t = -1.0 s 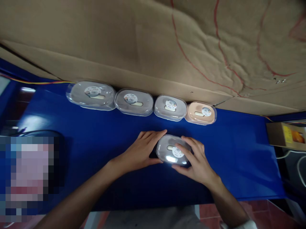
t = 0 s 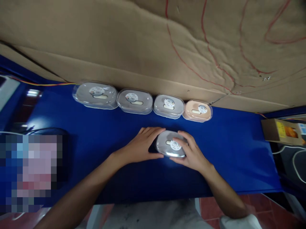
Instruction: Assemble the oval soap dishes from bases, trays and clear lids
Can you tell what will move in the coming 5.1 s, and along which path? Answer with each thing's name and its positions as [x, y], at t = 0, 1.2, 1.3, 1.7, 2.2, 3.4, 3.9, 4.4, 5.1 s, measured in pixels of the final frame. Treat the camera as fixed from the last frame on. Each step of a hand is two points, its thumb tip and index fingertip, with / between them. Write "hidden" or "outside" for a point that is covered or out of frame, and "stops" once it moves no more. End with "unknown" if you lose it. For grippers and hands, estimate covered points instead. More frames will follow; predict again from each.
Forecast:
clear oval lid with sticker: [172, 144] [231, 123] [231, 123] [233, 118] [227, 114] [222, 114] stops
small grey slotted tray: [171, 146] [228, 125] [229, 125] [230, 120] [225, 117] [220, 116] stops
clear oval lid with sticker: [96, 94] [96, 94] [96, 94] [96, 94] [96, 94] [101, 96] [97, 96] [96, 120] [94, 163]
left hand: [163, 156]/[167, 130] [163, 148]/[170, 131] [164, 148]/[170, 132] [164, 148]/[169, 134] [163, 147]/[168, 134] [106, 106]/[98, 81] [95, 108]/[97, 80] unknown
right hand: [172, 156]/[173, 139] [222, 129]/[235, 119] [221, 128]/[234, 118] [236, 123]/[240, 118] [234, 115]/[238, 112] [223, 118]/[230, 110] stops

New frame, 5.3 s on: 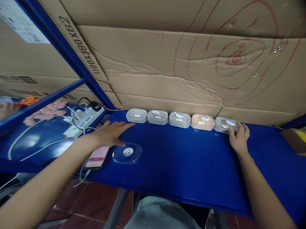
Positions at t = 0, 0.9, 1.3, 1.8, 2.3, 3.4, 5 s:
grey slotted tray: [137, 116] [138, 114] [137, 130] [136, 131] [142, 133] stops
clear oval lid with sticker: [158, 116] [158, 116] [158, 116] [158, 116] [159, 116] [161, 130] [157, 155]
left hand: [124, 143]/[135, 125] [134, 123]/[141, 109] [130, 139]/[141, 124] [143, 133]/[149, 118] [158, 122]/[164, 111] [157, 138]/[166, 122] [158, 126]/[164, 111]

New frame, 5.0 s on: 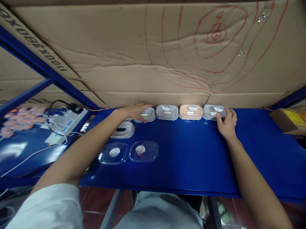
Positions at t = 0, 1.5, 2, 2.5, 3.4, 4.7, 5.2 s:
grey slotted tray: [145, 114] [151, 128] stops
clear oval lid with sticker: [167, 111] [168, 110] [168, 111] [170, 107] [179, 151] stops
left hand: [145, 122]/[151, 105] [163, 121]/[168, 106] [168, 117]/[171, 106] [168, 116]/[175, 103] [173, 133]/[178, 118] [168, 119]/[172, 105] [168, 118]/[172, 105]
right hand: [216, 115]/[224, 108] [216, 114]/[223, 108] [214, 114]/[222, 108] [214, 114]/[221, 108] [215, 114]/[222, 108] [182, 127]/[177, 122] [177, 126]/[173, 121]

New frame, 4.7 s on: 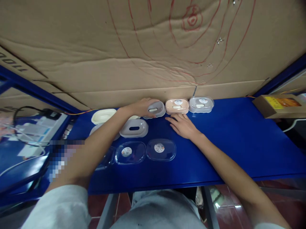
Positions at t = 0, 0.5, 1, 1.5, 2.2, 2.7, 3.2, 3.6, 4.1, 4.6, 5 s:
grey slotted tray: [154, 109] [155, 109] [158, 109] [163, 125] [165, 127] stops
clear oval lid with sticker: [177, 104] [177, 104] [177, 104] [177, 104] [179, 105] [179, 102] [195, 147] [190, 150] stops
left hand: [156, 116]/[160, 102] [156, 115]/[159, 102] [158, 119]/[162, 102] [163, 134]/[170, 120] [178, 113]/[178, 99] [181, 110]/[178, 91] [190, 160]/[197, 136] [188, 166]/[194, 141] [177, 114]/[177, 99] [178, 113]/[177, 97] [179, 113]/[178, 98]
right hand: [171, 123]/[166, 118] [166, 122]/[162, 117] [168, 122]/[164, 118] [184, 114]/[177, 105] [185, 115]/[181, 102] [187, 112]/[184, 101] [208, 101]/[205, 96] [181, 112]/[178, 110] [179, 113]/[175, 110] [183, 110]/[186, 101] [184, 114]/[185, 102]

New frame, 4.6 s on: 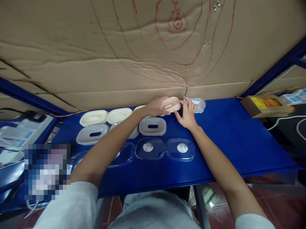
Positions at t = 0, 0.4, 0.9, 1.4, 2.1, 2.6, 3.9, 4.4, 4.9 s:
clear oval lid with sticker: [197, 104] [197, 104] [197, 104] [197, 104] [195, 103] [200, 97] [211, 155] stops
small grey slotted tray: [197, 106] [197, 106] [197, 106] [197, 106] [197, 106] [197, 106] [197, 106] [190, 107] [194, 107]
peach slotted tray: [170, 106] [170, 106] [180, 121] [182, 125] [179, 124] stops
left hand: [170, 113]/[169, 98] [171, 114]/[170, 99] [177, 130]/[182, 112] [179, 136]/[185, 119] [193, 112]/[192, 98] [196, 109]/[195, 93] [136, 163]/[135, 153] [132, 161]/[134, 152] [131, 160]/[133, 151]
right hand: [174, 111]/[178, 101] [176, 114]/[176, 103] [203, 104]/[205, 94] [198, 101]/[197, 98] [208, 98]/[203, 96] [204, 93]/[208, 86] [214, 166]/[206, 140] [192, 115]/[189, 99] [196, 114]/[193, 97]

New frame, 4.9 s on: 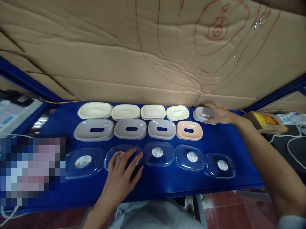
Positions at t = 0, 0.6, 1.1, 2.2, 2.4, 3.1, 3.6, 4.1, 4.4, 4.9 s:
clear oval lid with sticker: [220, 165] [220, 165] [220, 165] [220, 165] [220, 165] [220, 165] [217, 165] [210, 144] [213, 145] [213, 145]
small grey slotted tray: [204, 114] [205, 114] [204, 113] [203, 109] [207, 108] [214, 133] [214, 128] stops
clear oval lid with sticker: [159, 154] [159, 154] [159, 154] [159, 154] [159, 154] [159, 154] [160, 153] [156, 151] [156, 146] [159, 147]
cream oval base: [177, 113] [177, 113] [171, 111] [171, 110] [171, 110] [179, 112] stops
left hand: [138, 162]/[142, 154] [175, 135]/[177, 132] [188, 112]/[192, 111] [187, 111]/[189, 112] [189, 112]/[190, 112] [186, 136]/[190, 131] [176, 173]/[179, 157] [178, 165]/[180, 148] [178, 155]/[180, 141] [187, 124]/[180, 118]
right hand: [204, 121]/[203, 104] [204, 122]/[202, 106] [204, 122]/[200, 106] [203, 119]/[199, 102] [206, 118]/[204, 100] [211, 143]/[206, 123] [216, 170]/[219, 154] [207, 150]/[207, 136] [216, 135]/[216, 123] [209, 114]/[205, 114]

